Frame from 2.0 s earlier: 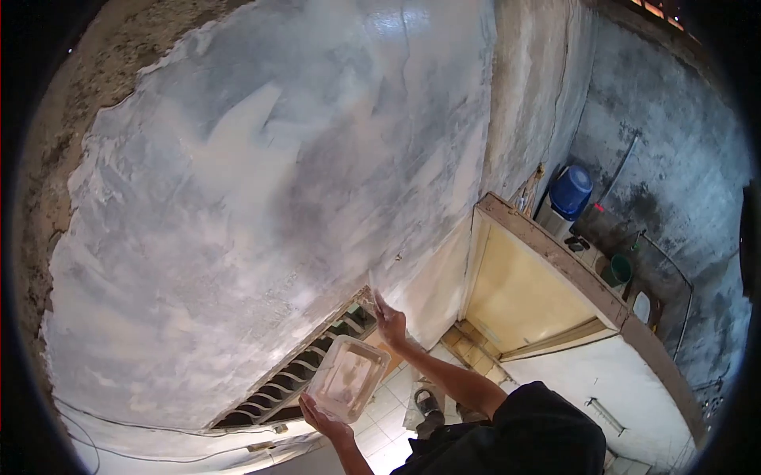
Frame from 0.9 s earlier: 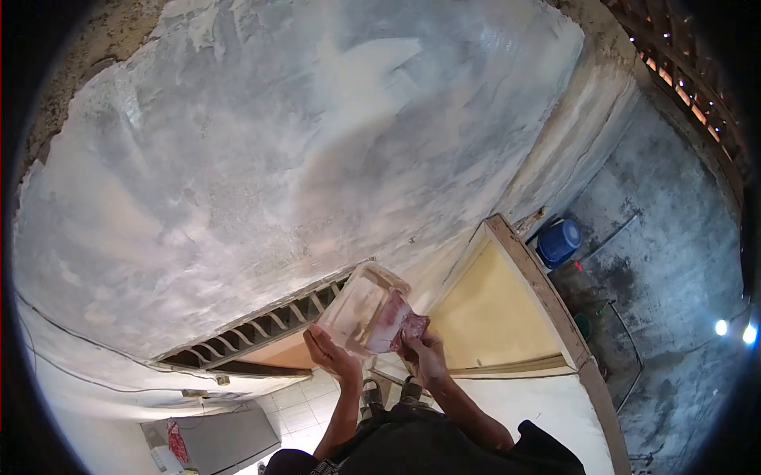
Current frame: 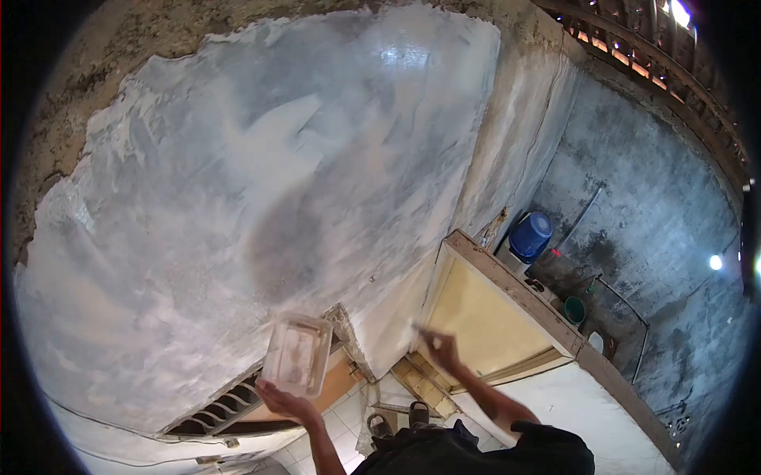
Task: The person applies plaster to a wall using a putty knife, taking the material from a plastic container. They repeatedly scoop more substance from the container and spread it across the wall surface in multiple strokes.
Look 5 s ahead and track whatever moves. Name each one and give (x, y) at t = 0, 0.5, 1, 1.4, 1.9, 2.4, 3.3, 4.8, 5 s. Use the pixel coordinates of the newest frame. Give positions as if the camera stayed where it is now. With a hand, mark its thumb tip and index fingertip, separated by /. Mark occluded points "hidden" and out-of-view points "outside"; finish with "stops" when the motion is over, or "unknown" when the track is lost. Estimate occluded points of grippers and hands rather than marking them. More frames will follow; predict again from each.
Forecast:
clear plastic container: (297, 355) (325, 368) (346, 369) (348, 372) (357, 353) (361, 343) (305, 354) (337, 358) (336, 360)
putty knife: (423, 334) (400, 266) (399, 275) (465, 205) (416, 284) (399, 359) (462, 245) (407, 263) (452, 221)
left hand: (264, 383)/(263, 377) (284, 393)/(290, 387) (314, 391)/(298, 385) (318, 393)/(303, 388) (318, 371)/(325, 370) (314, 357)/(327, 363) (276, 385)/(268, 381) (308, 386)/(295, 379) (309, 389)/(293, 380)
right hand: (425, 336)/(420, 327) (411, 277)/(409, 263) (401, 288)/(400, 277) (459, 223)/(462, 213) (423, 295)/(420, 286) (417, 382)/(405, 365) (461, 260)/(461, 252) (416, 276)/(416, 256) (452, 239)/(456, 223)

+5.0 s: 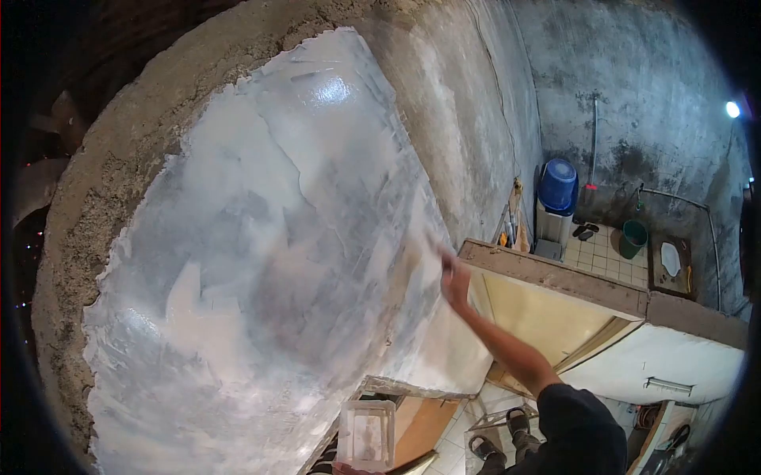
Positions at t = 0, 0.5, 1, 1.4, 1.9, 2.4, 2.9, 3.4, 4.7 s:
clear plastic container: (367, 436) (368, 432) (370, 433) (377, 419) (356, 422) (364, 428) (372, 428) (361, 440) (359, 446)
putty knife: (438, 251) (431, 284) (419, 335) (402, 430) (465, 253) (402, 283) (394, 292) (440, 268) outside
left hand: (345, 468)/(334, 461) (350, 470)/(336, 463) (346, 464)/(341, 459) (345, 449)/(350, 446) (323, 453)/(326, 446) (332, 458)/(334, 450) (337, 459)/(344, 451) (330, 470)/(331, 462) (320, 466)/(332, 463)
right hand: (447, 268)/(442, 251) (436, 286)/(428, 269) (421, 335)/(414, 325) (435, 438)/(408, 434) (475, 268)/(471, 258) (414, 285)/(409, 271) (400, 309)/(398, 288) (444, 291)/(438, 272) outside

